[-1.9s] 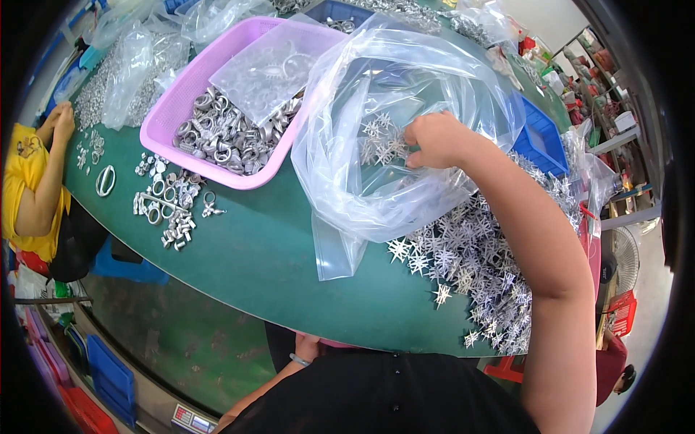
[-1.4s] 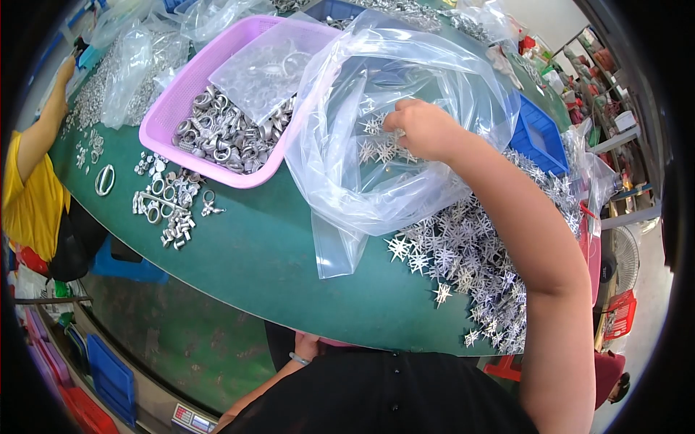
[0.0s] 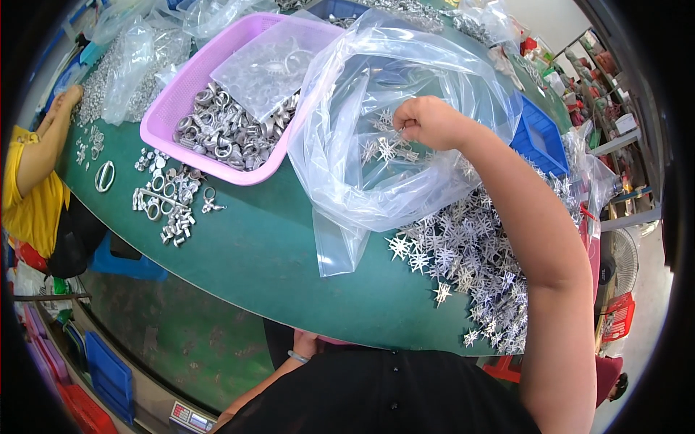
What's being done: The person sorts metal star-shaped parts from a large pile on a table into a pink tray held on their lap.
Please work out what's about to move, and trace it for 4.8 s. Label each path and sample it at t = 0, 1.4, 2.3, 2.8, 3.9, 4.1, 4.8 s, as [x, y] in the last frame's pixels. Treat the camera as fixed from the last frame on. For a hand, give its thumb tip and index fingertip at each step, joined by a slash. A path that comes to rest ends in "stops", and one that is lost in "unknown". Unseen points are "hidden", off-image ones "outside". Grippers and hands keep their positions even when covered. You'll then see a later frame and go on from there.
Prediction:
right hand: [407, 137]/[403, 126] [432, 131]/[425, 129] [407, 115]/[401, 105] [419, 116]/[412, 113] [405, 150]/[397, 141] [386, 156]/[380, 143] [377, 171]/[382, 150]

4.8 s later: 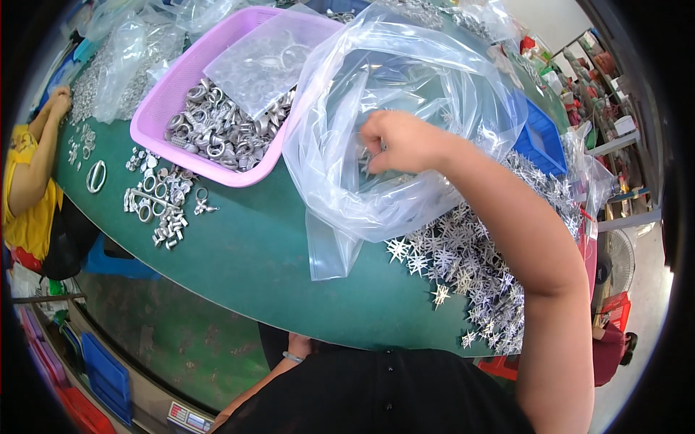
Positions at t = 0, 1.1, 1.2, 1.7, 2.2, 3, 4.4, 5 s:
right hand: [375, 170]/[380, 149] [461, 288]/[462, 264] [455, 288]/[459, 263] [456, 313]/[459, 295] [433, 317]/[444, 297] [426, 276]/[433, 261] [440, 323]/[431, 309] [437, 271]/[444, 261]

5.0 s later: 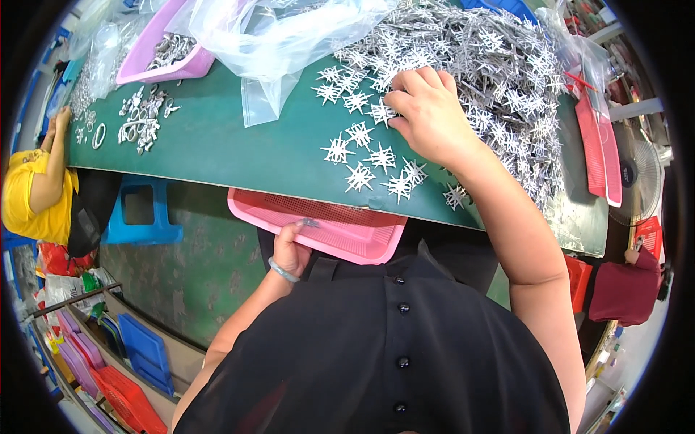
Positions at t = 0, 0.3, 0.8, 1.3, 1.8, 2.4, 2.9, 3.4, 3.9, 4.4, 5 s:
silver metal star part: [400, 187] [400, 187] [400, 187] [400, 187] [383, 210] [363, 236] [355, 232] [356, 229] [350, 229] [344, 228] [342, 228]
silver metal star part: [359, 177] [359, 177] [359, 177] [359, 177] [335, 200] [328, 208] stops
silver metal star part: [337, 151] [337, 151] [337, 151] [337, 151] [299, 155] stops
silver metal star part: [359, 135] [359, 135] [359, 135] [359, 135] [323, 163] [317, 171] stops
silver metal star part: [355, 101] [355, 101] [355, 101] [355, 101] [355, 101] [355, 101] [355, 101] [355, 101] [355, 101] [352, 116] [352, 117]
left hand: [295, 221]/[307, 214] [295, 222]/[304, 214] [294, 222]/[307, 215] [293, 223]/[307, 217] [302, 233]/[310, 220] [296, 233]/[311, 225] [303, 234]/[307, 219] [298, 230]/[310, 221] [305, 233]/[307, 216] stops
right hand: [394, 120]/[397, 106] [401, 161]/[400, 143] [408, 132]/[406, 111] [393, 161]/[391, 148] [365, 219]/[352, 176] [391, 127]/[386, 106] [411, 109]/[387, 94] [417, 127]/[397, 113] [380, 109]/[373, 102] [377, 113]/[365, 104] [364, 127]/[367, 111]

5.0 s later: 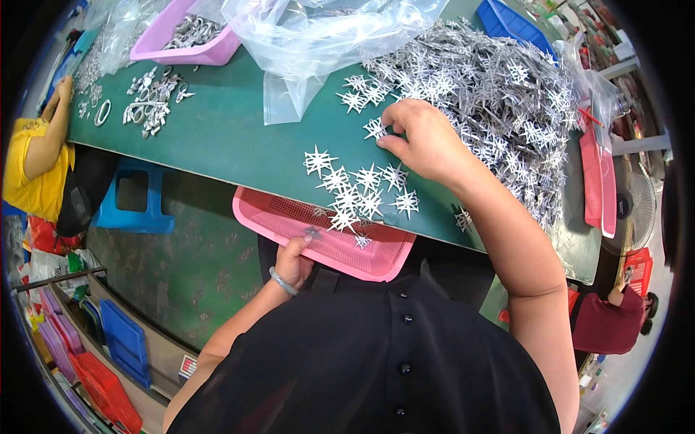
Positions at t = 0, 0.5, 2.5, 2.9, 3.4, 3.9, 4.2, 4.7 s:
silver metal star part: [363, 241] [361, 241] [356, 241] [355, 240] [355, 240] [356, 242] [357, 246] [360, 256]
silver metal star part: [376, 129] [380, 134] [384, 154] stops
silver metal star part: hidden hidden [370, 115] [365, 139] stops
silver metal star part: hidden hidden [358, 87] [358, 87] [355, 94] [360, 94] [361, 100] [365, 101]
right hand: [384, 140]/[389, 125] [395, 142]/[393, 132] [397, 132]/[385, 121] [389, 131]/[364, 114] [377, 114]/[366, 98] [365, 102]/[374, 95] [366, 109]/[376, 96] [366, 110]/[371, 92]

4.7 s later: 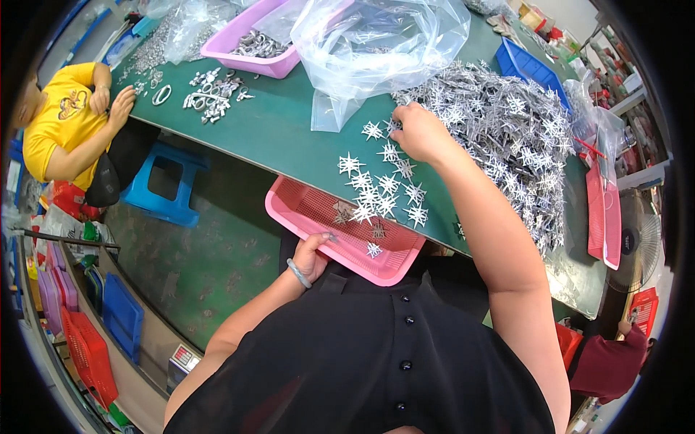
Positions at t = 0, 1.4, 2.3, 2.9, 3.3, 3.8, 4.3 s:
pink plastic tray: [344, 229] [343, 226] [345, 228] [337, 236] [363, 239] [386, 254] [385, 257]
silver metal star part: [392, 126] [437, 158] hidden hidden hidden hidden hidden
silver metal star part: hidden [469, 230] [469, 230] [469, 230] [467, 228] [455, 218] [450, 219]
left hand: [323, 234]/[332, 231] [318, 230]/[329, 222] [320, 233]/[329, 222] [318, 237]/[330, 224] [347, 239]/[357, 234] [378, 252]/[385, 246] [377, 249]/[387, 242]
right hand: [392, 134]/[398, 120] [451, 162]/[446, 149] [355, 179]/[359, 132] [338, 258]/[327, 220] [467, 245]/[473, 228] [464, 248]/[468, 232] [453, 234]/[460, 228]

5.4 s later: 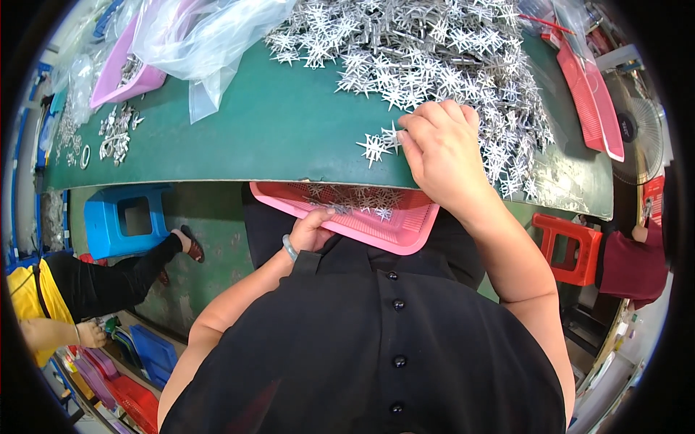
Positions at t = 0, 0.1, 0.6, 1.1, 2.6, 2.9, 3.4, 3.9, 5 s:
silver metal star part: [374, 149] [374, 149] [367, 149] [382, 175] [382, 175] [382, 175] [370, 195] hidden hidden
silver metal star part: hidden hidden hidden hidden [403, 132] [384, 146] [364, 163] stops
right hand: [407, 137]/[408, 131] [416, 131]/[413, 121] [371, 188]/[370, 147] [433, 178]/[428, 153] [405, 154]/[414, 129] [391, 158]/[395, 141] [407, 179]/[404, 159] [440, 150]/[424, 126] [425, 159]/[430, 149]

